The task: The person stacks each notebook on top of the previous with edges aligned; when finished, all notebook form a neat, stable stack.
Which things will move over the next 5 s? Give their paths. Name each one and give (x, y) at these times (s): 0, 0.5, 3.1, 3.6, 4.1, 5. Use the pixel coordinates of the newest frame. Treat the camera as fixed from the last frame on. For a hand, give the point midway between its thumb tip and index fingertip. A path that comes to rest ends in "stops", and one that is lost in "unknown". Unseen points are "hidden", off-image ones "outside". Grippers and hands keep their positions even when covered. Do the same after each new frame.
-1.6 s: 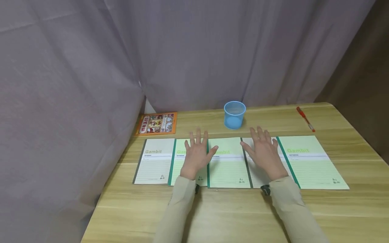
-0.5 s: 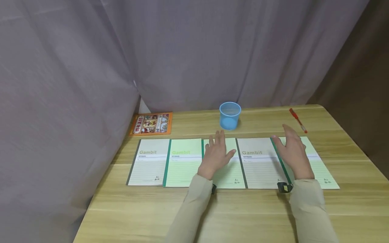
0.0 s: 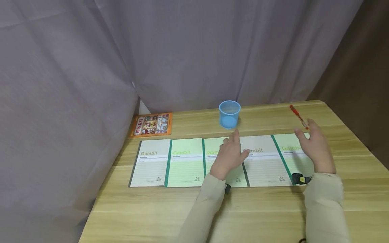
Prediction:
light green Gambit notebook: (298, 159) (298, 159) (309, 158) (312, 159) (310, 156) (296, 148)
left hand: (248, 139) (263, 141) (302, 166) (301, 166) (294, 161) (277, 149)
right hand: (308, 123) (324, 129) unknown

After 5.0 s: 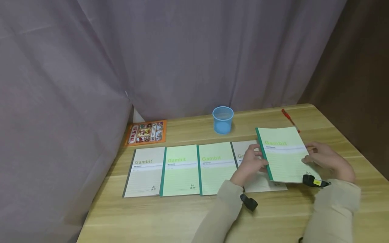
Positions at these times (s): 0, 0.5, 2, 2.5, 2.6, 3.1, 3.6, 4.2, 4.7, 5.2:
light green Gambit notebook: (286, 154) (274, 149) (245, 145) (236, 147) (234, 148) (228, 151) (223, 156) (220, 161) (219, 164) (219, 166)
left hand: (270, 153) (259, 149) (230, 144) (222, 146) (220, 147) (214, 151) (208, 154) (205, 159) (205, 162) (206, 164)
right hand: (308, 153) (300, 145) (268, 141) (260, 142) (257, 143) (251, 146) (246, 149) (241, 154) (240, 158) (240, 160)

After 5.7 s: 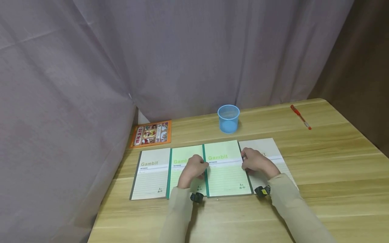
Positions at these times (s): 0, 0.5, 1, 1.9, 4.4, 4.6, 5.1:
grey Gambit notebook: (266, 165) (266, 165) (266, 165) (266, 165) (270, 161) (268, 160) (263, 158)
left hand: (214, 166) (213, 166) (214, 161) (242, 159) (253, 165) (250, 164) (248, 160)
right hand: (249, 162) (247, 161) (255, 155) (279, 153) unknown

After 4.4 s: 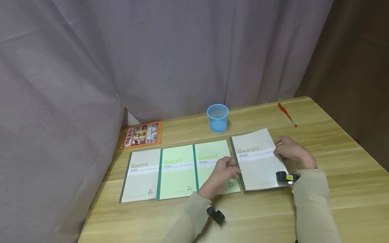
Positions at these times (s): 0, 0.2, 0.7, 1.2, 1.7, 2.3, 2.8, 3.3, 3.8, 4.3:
grey Gambit notebook: (258, 159) (256, 158) (251, 156) (242, 152) (233, 148) (221, 151) (216, 157) (216, 161) (216, 165) (216, 166)
left hand: (242, 163) (239, 162) (237, 158) (227, 153) (217, 150) (206, 151) (202, 156) (202, 160) (202, 162) (203, 164)

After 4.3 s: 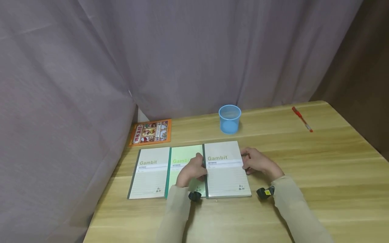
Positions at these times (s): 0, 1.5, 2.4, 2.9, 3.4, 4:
left hand: (213, 166) (203, 155) (173, 156) (155, 157) (144, 165) (141, 172)
right hand: (247, 161) (231, 149) (193, 152) (181, 161) (175, 169) (172, 171)

